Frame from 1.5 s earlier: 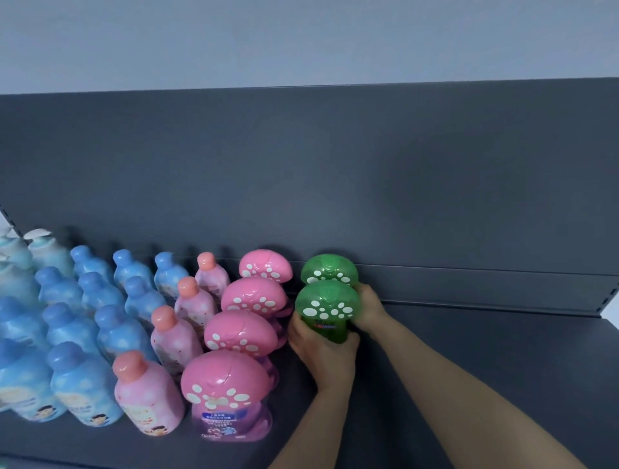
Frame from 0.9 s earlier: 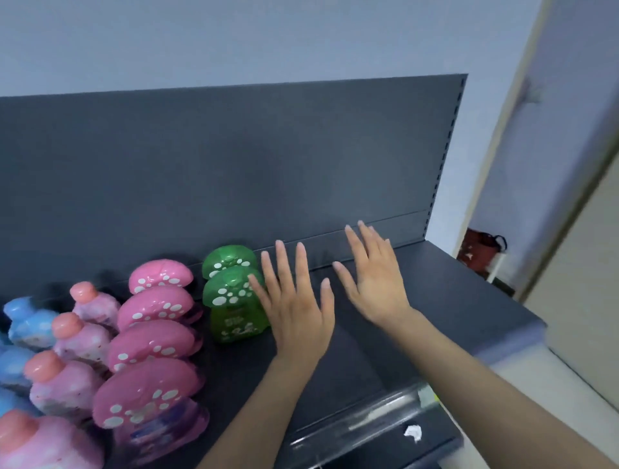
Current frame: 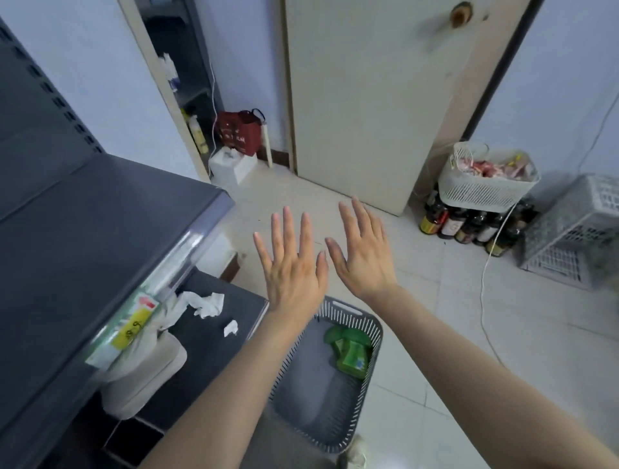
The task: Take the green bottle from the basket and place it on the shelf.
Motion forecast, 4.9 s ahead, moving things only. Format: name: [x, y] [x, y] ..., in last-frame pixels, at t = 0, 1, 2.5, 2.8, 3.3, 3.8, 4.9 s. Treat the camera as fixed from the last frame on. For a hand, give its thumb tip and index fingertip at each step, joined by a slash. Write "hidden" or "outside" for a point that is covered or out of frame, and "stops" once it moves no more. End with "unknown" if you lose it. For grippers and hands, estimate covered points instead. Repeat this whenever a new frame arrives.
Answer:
green mushroom-shaped bottle: [354, 354] [354, 345] [359, 367] [354, 367] [351, 341] [353, 285] outside
green mushroom-shaped bottle: [336, 338] [336, 338] [325, 351] [323, 348] [317, 353] [296, 317] outside
left hand: [322, 250]/[301, 214] [332, 352]/[321, 338] [337, 369]/[314, 356] [330, 361]/[316, 354] [329, 359]/[322, 352] [318, 320]/[302, 309] outside
right hand: [330, 237]/[343, 210] [342, 347]/[366, 347] [343, 360]/[365, 366] [341, 370]/[355, 366] [338, 334]/[347, 342] [343, 304]/[348, 300] outside

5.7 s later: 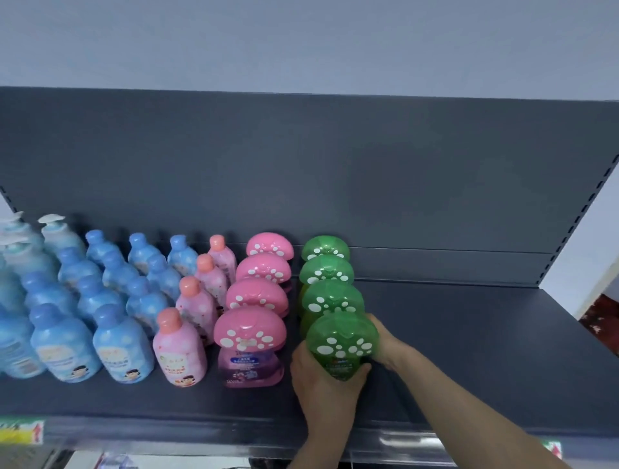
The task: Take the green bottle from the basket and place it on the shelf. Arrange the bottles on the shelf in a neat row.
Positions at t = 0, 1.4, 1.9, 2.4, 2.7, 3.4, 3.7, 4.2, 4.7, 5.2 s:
green mushroom-shaped bottle: [341, 345] [332, 349] stops
left hand: [375, 374]/[324, 339] [282, 360]/[245, 330] [249, 369]/[225, 323] [236, 308]/[249, 307] [238, 305]/[251, 307] [246, 284]/[260, 261] [253, 280]/[278, 259] [250, 254]/[255, 227] [260, 261]/[266, 251] [248, 253]/[258, 222]
right hand: [343, 326]/[338, 334] [325, 387]/[333, 358] [362, 384]/[350, 348] [338, 329]/[332, 318] [338, 325]/[330, 323] [338, 306]/[335, 283] [337, 302]/[330, 300] [354, 294]/[353, 272] [338, 280]/[336, 279] [340, 287]/[339, 272]

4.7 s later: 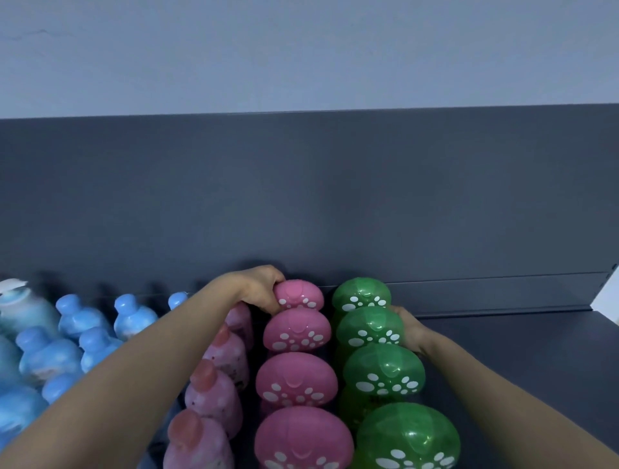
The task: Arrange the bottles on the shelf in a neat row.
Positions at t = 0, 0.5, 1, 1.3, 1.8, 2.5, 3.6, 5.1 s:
green mushroom-shaped bottle: [406, 447] [406, 447] [398, 442] [397, 436] [394, 468] stops
pink mushroom-shaped bottle: [304, 447] [304, 447] [302, 448] [301, 437] outside stops
small pink bottle: [196, 447] [196, 447] [196, 447] [196, 447] [196, 447] [196, 453] outside outside
small blue bottle: outside outside outside outside outside [121, 459] outside outside
left hand: [281, 314]/[285, 299] [268, 309]/[275, 265] outside/[272, 433] outside/[283, 436] outside outside/[111, 438] outside/[36, 407] [169, 374]/[170, 339]
right hand: [375, 326]/[375, 327] [381, 337]/[375, 317] outside/[414, 446] outside/[402, 454] outside outside/[220, 430] outside/[212, 415] [192, 356]/[210, 334]

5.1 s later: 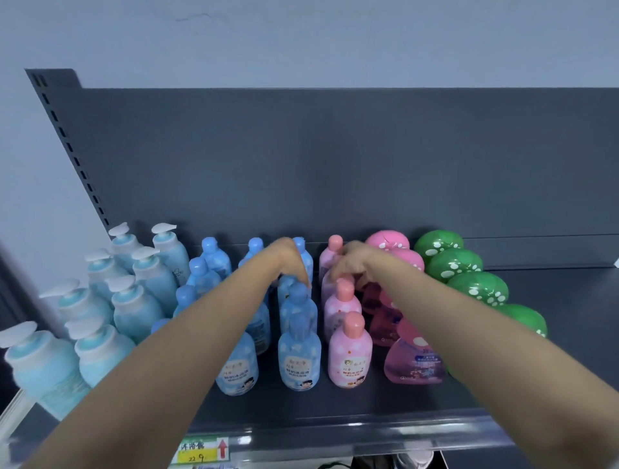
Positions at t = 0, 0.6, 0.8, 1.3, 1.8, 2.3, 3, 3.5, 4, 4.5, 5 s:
small pink bottle: [350, 352] [350, 352] [350, 352] [350, 352] [350, 352] [350, 349] [326, 356] stops
small blue bottle: [237, 365] [237, 365] [237, 365] [237, 365] [237, 365] [237, 365] [237, 365] [235, 353] [248, 354] stops
small blue bottle: [173, 355] [173, 355] [173, 355] [173, 355] [173, 355] [173, 355] [173, 355] [180, 347] [188, 343] [195, 349] [193, 349]
left hand: [311, 292]/[298, 271] [309, 289]/[304, 276] [310, 271]/[294, 257] [309, 266]/[300, 258] [305, 222]/[283, 209] [322, 370]/[287, 326] [260, 370]/[206, 341] [200, 351]/[157, 322] [210, 351]/[173, 322] [204, 368]/[179, 331] [212, 360]/[169, 331]
right hand: [328, 280]/[330, 268] [332, 286]/[334, 280] [326, 264]/[334, 259] [324, 264]/[330, 257] [340, 221]/[353, 201] [327, 369]/[363, 329] [330, 384]/[377, 341] [205, 376]/[251, 332] [219, 377]/[272, 335] [218, 377]/[268, 338] [219, 377]/[264, 341]

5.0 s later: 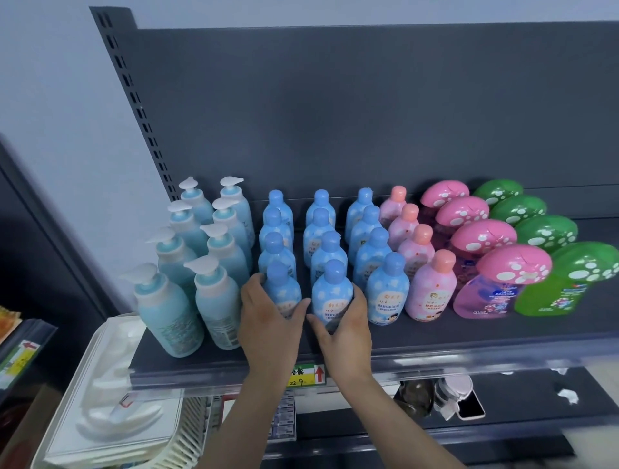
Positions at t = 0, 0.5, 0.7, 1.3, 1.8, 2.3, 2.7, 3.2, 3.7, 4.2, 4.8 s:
left hand: [307, 298]/[264, 274] [304, 309]/[266, 273] [315, 305]/[259, 264] [289, 266]/[273, 242] [302, 258]/[282, 238] [291, 237]/[268, 224] [296, 239]/[281, 223] [296, 208]/[275, 200] [290, 220]/[283, 210] [294, 185]/[275, 168] [304, 311]/[266, 275]
right hand: [309, 315]/[346, 283] [310, 314]/[347, 283] [308, 308]/[358, 274] [316, 262]/[325, 235] [309, 247]/[329, 235] [301, 239]/[319, 223] [310, 239]/[324, 223] [308, 211]/[323, 200] [310, 216]/[319, 205] [315, 191]/[330, 186] [310, 318]/[344, 279]

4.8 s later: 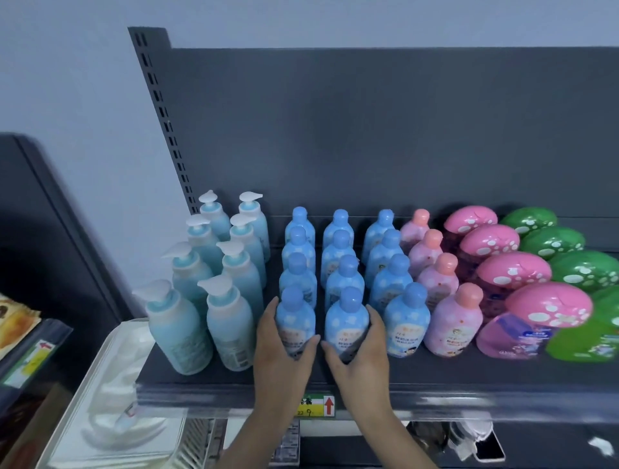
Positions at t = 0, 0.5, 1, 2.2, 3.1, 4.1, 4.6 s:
teal pump bottle: [178, 330] [178, 330] [178, 326] [189, 319] stops
left hand: [316, 337]/[279, 295] [291, 370]/[236, 336] [210, 343]/[174, 317] [209, 351]/[182, 312] [196, 281]/[195, 268] [191, 247]/[186, 235] [208, 252]/[207, 235]
right hand: [322, 344]/[360, 305] [320, 380]/[361, 329] [203, 353]/[251, 306] [220, 346]/[247, 307] [226, 281]/[241, 270] [243, 246]/[250, 237] [234, 245]/[241, 234]

